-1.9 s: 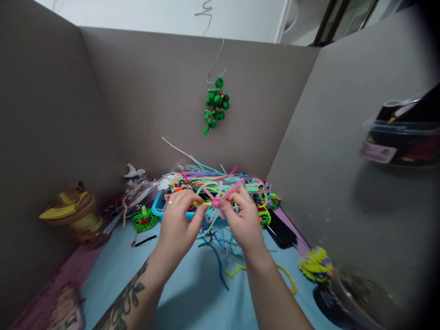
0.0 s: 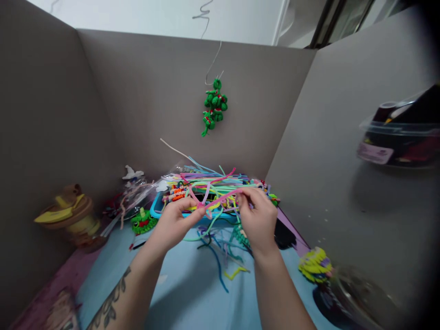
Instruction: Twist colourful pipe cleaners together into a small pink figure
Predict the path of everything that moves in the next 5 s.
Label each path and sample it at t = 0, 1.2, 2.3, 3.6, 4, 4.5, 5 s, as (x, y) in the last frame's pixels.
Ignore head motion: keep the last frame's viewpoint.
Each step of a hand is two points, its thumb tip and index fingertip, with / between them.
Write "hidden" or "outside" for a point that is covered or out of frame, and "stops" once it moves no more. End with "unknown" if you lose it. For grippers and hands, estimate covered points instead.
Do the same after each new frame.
pink and multicoloured looped pipe cleaner figure: (203, 204) (215, 216) (205, 193) (205, 196) (204, 196) (201, 199) (207, 209)
left hand: (206, 209)/(205, 215) (216, 228)/(216, 233) (203, 201)/(203, 208) (208, 205)/(209, 211) (206, 206)/(207, 212) (205, 209)/(204, 217) (208, 219)/(207, 227)
right hand: (241, 194)/(234, 193) (239, 194)/(238, 193) (217, 211)/(206, 199) (216, 205)/(210, 202) (215, 208)/(208, 203) (213, 211)/(204, 201) (214, 216)/(212, 220)

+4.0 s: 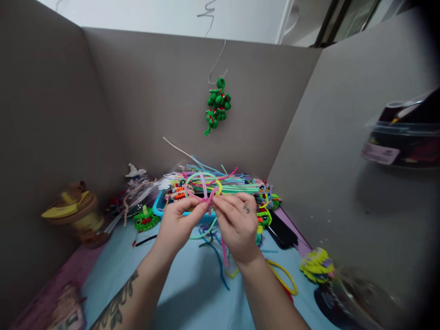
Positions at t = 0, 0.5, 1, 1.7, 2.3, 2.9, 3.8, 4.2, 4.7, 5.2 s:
pink and multicoloured looped pipe cleaner figure: (207, 194) (203, 197) (210, 207) (199, 194) (207, 200) (210, 200) (210, 198) (216, 192) (208, 192) (208, 204)
left hand: (209, 204)/(209, 210) (207, 207)/(207, 215) (211, 217)/(209, 225) (197, 195)/(197, 199) (204, 205)/(204, 210) (211, 206)/(210, 212) (213, 206)/(211, 207) (208, 203)/(203, 202) (209, 201)/(208, 205) (208, 207)/(202, 217)
right hand: (218, 206)/(211, 201) (215, 209)/(207, 199) (216, 214)/(215, 218) (219, 211)/(211, 210) (214, 212)/(214, 220) (214, 204)/(213, 205) (212, 202)/(214, 206) (221, 196)/(221, 200) (214, 200)/(214, 201) (226, 197)/(218, 193)

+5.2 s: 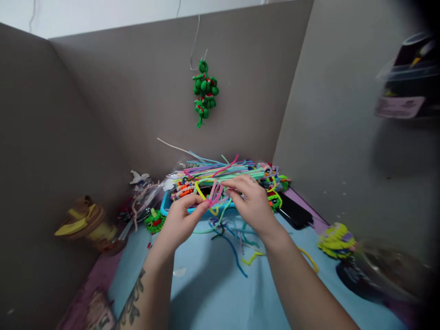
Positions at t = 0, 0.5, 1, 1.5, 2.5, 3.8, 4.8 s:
pink and multicoloured looped pipe cleaner figure: (210, 199) (212, 203) (213, 201) (211, 196) (207, 189) (208, 193) (211, 193)
left hand: (210, 203)/(207, 213) (208, 208)/(203, 219) (207, 205)/(203, 214) (208, 201)/(207, 210) (206, 194)/(206, 200) (206, 197)/(206, 205) (211, 205)/(212, 213)
right hand: (228, 189)/(219, 186) (249, 180)/(240, 179) (226, 197)/(224, 196) (219, 202)/(216, 195) (213, 201)/(221, 171) (217, 199)/(214, 199) (221, 200)/(216, 199)

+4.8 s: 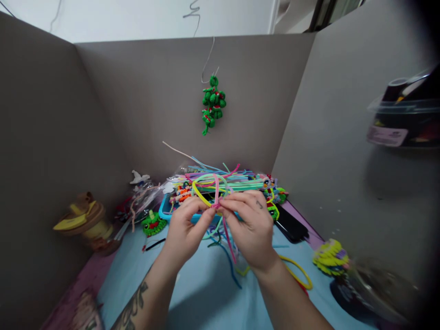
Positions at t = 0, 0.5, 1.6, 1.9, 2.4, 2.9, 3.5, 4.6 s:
pink and multicoloured looped pipe cleaner figure: (214, 198) (214, 199) (199, 193) (205, 194) (208, 194) (208, 191) (213, 199) (216, 192)
left hand: (214, 210)/(213, 217) (207, 210)/(213, 214) (198, 195)/(198, 203) (204, 198)/(203, 207) (207, 202)/(207, 206) (208, 202)/(209, 203) (212, 210)/(216, 213) (207, 203)/(204, 199)
right hand: (223, 206)/(219, 205) (222, 206)/(216, 211) (212, 216)/(212, 213) (210, 210)/(208, 207) (218, 207)/(213, 211) (221, 200)/(219, 196) (220, 204)/(218, 208) (226, 197)/(223, 201)

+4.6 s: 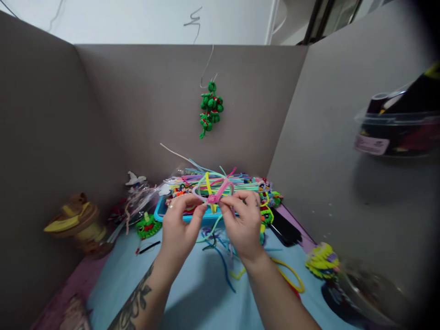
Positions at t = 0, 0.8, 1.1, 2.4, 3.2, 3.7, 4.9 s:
pink and multicoloured looped pipe cleaner figure: (212, 195) (205, 196) (208, 201) (210, 208) (208, 207) (202, 199) (208, 203)
left hand: (203, 206)/(200, 202) (203, 206)/(200, 201) (205, 205)/(200, 202) (204, 217)/(200, 212) (203, 217)/(203, 219) (196, 206)/(189, 206) (207, 211)/(193, 208)
right hand: (222, 201)/(219, 204) (214, 201)/(217, 203) (214, 204)/(216, 204) (226, 205)/(222, 206) (224, 207)/(223, 207) (212, 206)/(218, 199) (221, 207)/(215, 206)

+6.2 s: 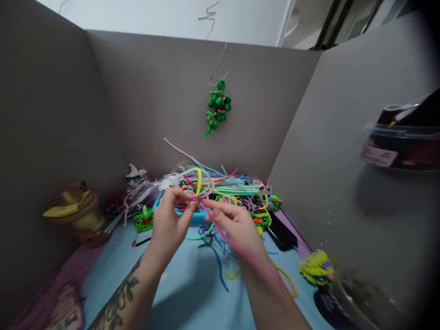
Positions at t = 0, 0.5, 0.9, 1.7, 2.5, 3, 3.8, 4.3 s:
pink and multicoloured looped pipe cleaner figure: (197, 192) (208, 200) (209, 206) (208, 208) (212, 202) (211, 201) (214, 204) (214, 204)
left hand: (194, 200)/(186, 201) (203, 205)/(200, 204) (204, 211)/(205, 209) (202, 211)/(203, 209) (196, 202)/(196, 200) (210, 207)/(209, 202) (213, 210)/(213, 203) (213, 211)/(213, 206)
right hand: (211, 208)/(203, 199) (212, 204)/(208, 203) (213, 207)/(212, 212) (222, 201)/(220, 198) (216, 202)/(217, 207) (216, 200)/(213, 200) (218, 205)/(218, 208) (217, 204)/(218, 205)

